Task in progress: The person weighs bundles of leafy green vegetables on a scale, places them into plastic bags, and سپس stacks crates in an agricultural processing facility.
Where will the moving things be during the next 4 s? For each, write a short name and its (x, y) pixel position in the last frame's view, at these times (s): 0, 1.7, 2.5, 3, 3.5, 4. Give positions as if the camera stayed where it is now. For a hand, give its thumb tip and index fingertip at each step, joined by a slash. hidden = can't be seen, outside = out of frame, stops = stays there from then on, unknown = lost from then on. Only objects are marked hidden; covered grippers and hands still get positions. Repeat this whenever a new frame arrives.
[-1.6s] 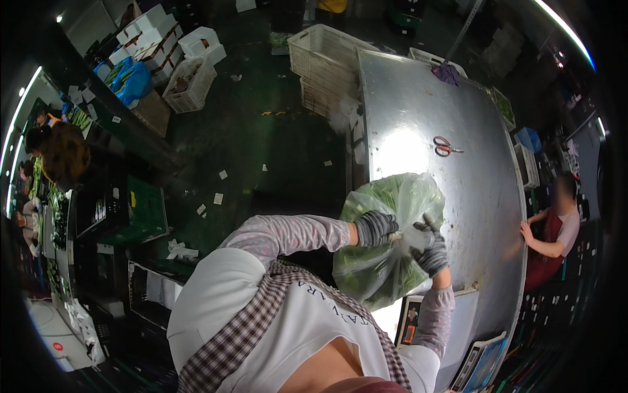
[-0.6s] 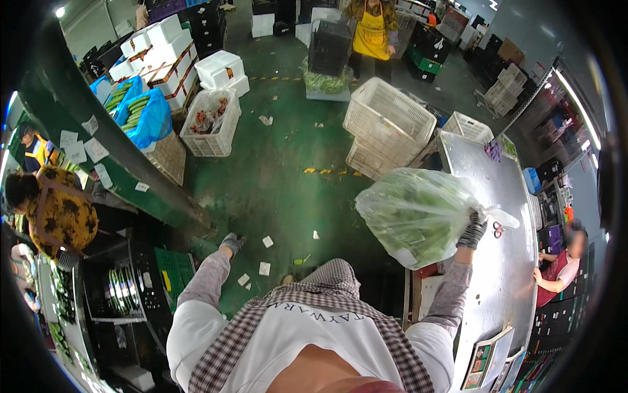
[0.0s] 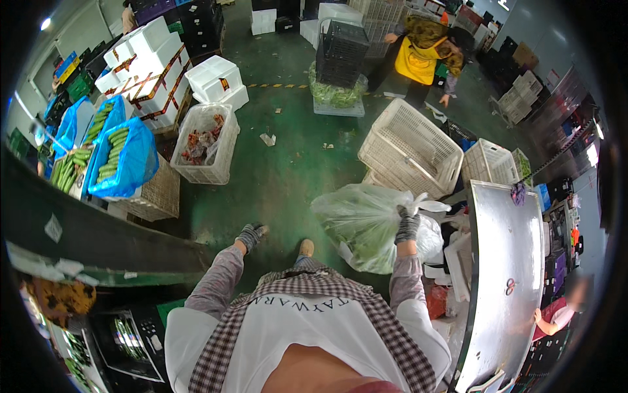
clear plastic bag of leafy greens: (368, 226) (308, 29) (321, 49) (327, 72) (358, 86) (368, 89)
left hand: (267, 227)/(267, 230) (288, 35)/(298, 41) (311, 42)/(315, 42) (331, 73)/(334, 74) (353, 78)/(357, 80) (369, 82)/(370, 84)
right hand: (399, 206)/(407, 200) (299, 21)/(301, 24) (304, 47)/(309, 51) (335, 76)/(343, 78) (354, 106)/(360, 114) (358, 99)/(363, 107)

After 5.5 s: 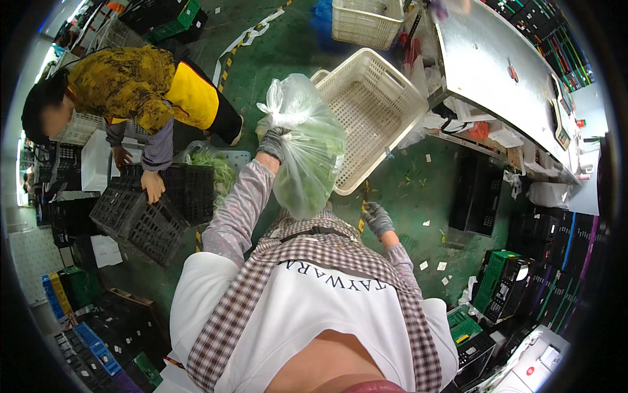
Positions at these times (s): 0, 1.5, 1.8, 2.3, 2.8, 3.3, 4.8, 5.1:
clear plastic bag of leafy greens: (303, 147) hidden hidden hidden hidden (282, 48) outside hidden
stack of white perforated crates: (368, 116) (368, 116) (368, 116) (368, 116) (368, 116) (354, 104) outside outside
right hand: (361, 213)/(365, 206) (332, 209)/(338, 210) (331, 227)/(338, 227) (339, 222)/(344, 220) (335, 215)/(337, 210) (341, 162)/(347, 158) (328, 24)/(330, 26) (297, 54)/(299, 57)

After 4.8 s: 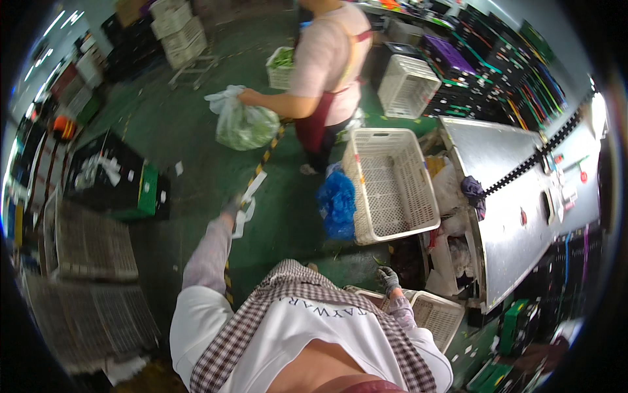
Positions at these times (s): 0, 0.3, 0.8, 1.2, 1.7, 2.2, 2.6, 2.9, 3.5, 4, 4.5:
stack of white perforated crates: (432, 322) (432, 322) (432, 322) (432, 322) outside (419, 371) (415, 356) (424, 352) (410, 345) stops
left hand: (240, 188)/(234, 187) (266, 215)/(261, 213) (330, 215)/(327, 212) (367, 318)/(371, 312) (377, 375)/(385, 373) (374, 387)/(381, 379) (379, 385)/(378, 378) (423, 379)/(427, 369) (464, 359)/(461, 357) (474, 344)/(472, 343) (514, 324)/(511, 323)
right hand: (378, 270)/(378, 268) (356, 321)/(357, 320) (299, 355)/(300, 356) (294, 375)/(295, 374) outside outside outside outside outside (502, 372)/(502, 371) (516, 349)/(515, 349)

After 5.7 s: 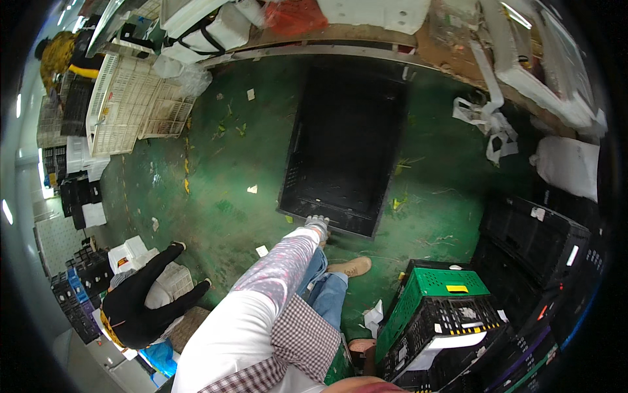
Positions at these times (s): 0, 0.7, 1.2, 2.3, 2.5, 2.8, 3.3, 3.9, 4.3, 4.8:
black folding crate: (343, 147) (348, 154) (351, 196) (255, 115) (357, 76) (417, 17) outside outside stops
left hand: (329, 236)/(327, 218) (362, 212)/(348, 203) (328, 182)/(345, 188) (150, 191)/(162, 185) (123, 158)/(141, 146) (69, 85)/(85, 76) (74, 7)/(81, 14) unknown
right hand: (357, 323)/(356, 321) (357, 345)/(356, 342) outside unknown

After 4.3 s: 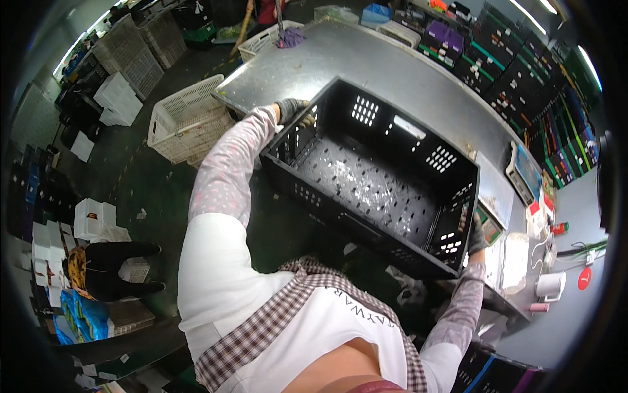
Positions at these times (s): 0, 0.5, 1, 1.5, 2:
black folding crate: (373, 179) (374, 177) (379, 174) (387, 171) (377, 180)
left hand: (312, 105)/(313, 116) (310, 102)/(315, 113) (332, 121)/(330, 130) (323, 188)/(359, 174) (317, 168)/(319, 147)
right hand: (477, 212)/(466, 211) (475, 209)/(466, 211) (471, 206)/(463, 212) (435, 214)/(438, 209) (449, 155)/(456, 144)

